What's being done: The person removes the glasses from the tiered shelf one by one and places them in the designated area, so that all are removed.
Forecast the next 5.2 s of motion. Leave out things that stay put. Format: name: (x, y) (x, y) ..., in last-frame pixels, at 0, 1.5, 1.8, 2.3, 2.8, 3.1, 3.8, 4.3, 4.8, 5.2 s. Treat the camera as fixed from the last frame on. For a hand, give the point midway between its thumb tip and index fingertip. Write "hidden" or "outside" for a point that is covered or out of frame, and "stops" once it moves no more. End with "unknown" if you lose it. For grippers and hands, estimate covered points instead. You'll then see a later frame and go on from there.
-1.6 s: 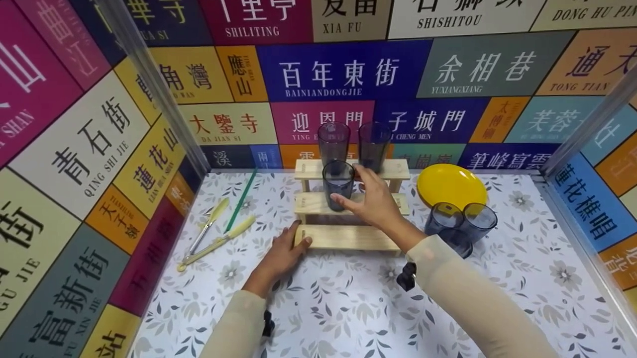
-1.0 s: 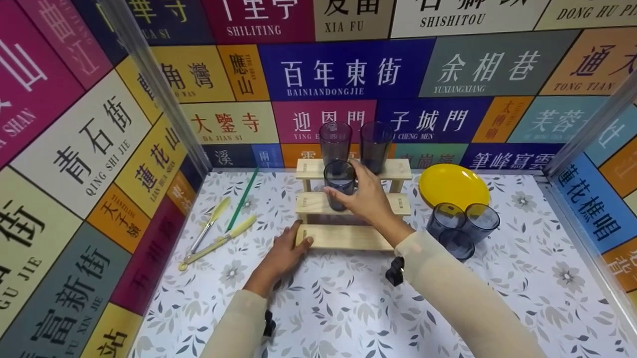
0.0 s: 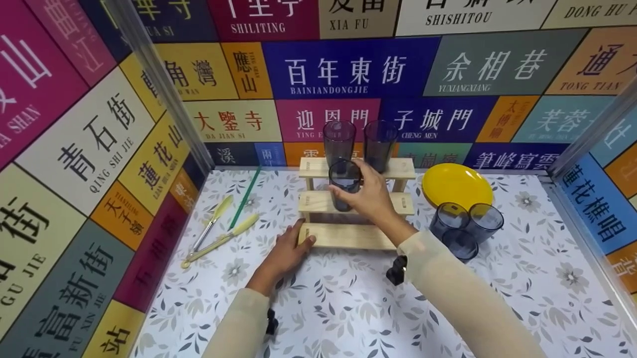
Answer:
dark translucent glass: (344, 184) (369, 184) (379, 184) (397, 185) (417, 188) (430, 191) (463, 202) (483, 210) (499, 219) (509, 224)
right hand: (346, 169) (369, 170) (380, 169) (398, 170) (419, 173) (432, 175) (466, 185) (486, 194) (501, 202) (511, 206)

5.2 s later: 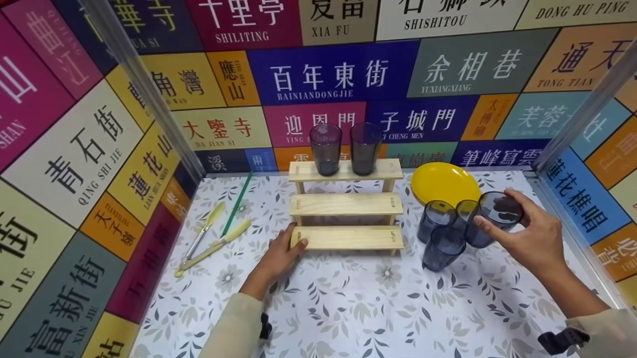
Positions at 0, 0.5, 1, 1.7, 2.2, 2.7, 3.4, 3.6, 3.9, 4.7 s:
dark translucent glass: (492, 219) (496, 227) (489, 238) (481, 248) (478, 248) (477, 247) (475, 246) (466, 251) stops
right hand: (494, 201) (498, 210) (490, 223) (482, 236) (480, 236) (482, 235) (484, 231) (490, 226) (487, 202) (390, 139)

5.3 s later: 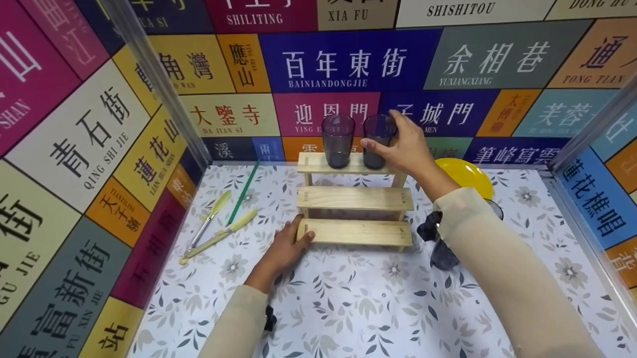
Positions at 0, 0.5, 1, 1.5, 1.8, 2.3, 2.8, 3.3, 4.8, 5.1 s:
dark translucent glass: (377, 141) (377, 141) (378, 141) (381, 142) (386, 143) (399, 145) (410, 156) (425, 172) (469, 219) (475, 229)
right hand: (383, 122) (381, 121) (381, 122) (381, 125) (386, 126) (397, 127) (409, 139) (424, 156) (471, 202) (476, 212)

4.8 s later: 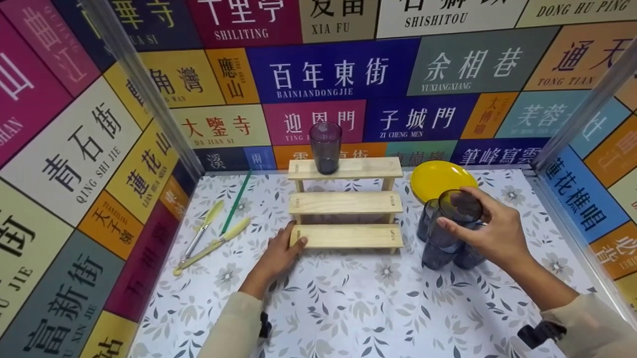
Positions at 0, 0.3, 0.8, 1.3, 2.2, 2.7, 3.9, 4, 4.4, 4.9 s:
dark translucent glass: (454, 218) (460, 227) (467, 245) (462, 262) (456, 279) (453, 280) (444, 277) stops
right hand: (454, 201) (460, 211) (465, 229) (463, 246) (456, 266) (453, 267) (464, 244) (464, 232) (435, 177) (366, 138)

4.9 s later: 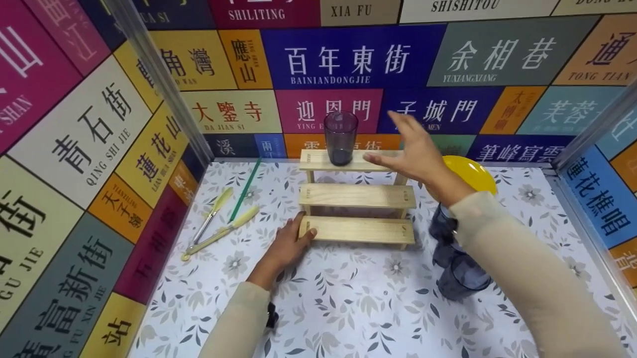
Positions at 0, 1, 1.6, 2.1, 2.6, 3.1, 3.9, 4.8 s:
dark translucent glass: (340, 139) (343, 139) (371, 133) (407, 147) (452, 176) (496, 212) (528, 263) (507, 279)
right hand: (383, 130) (344, 121) (369, 118) (405, 130) (452, 162) (496, 198) (526, 247) (509, 268)

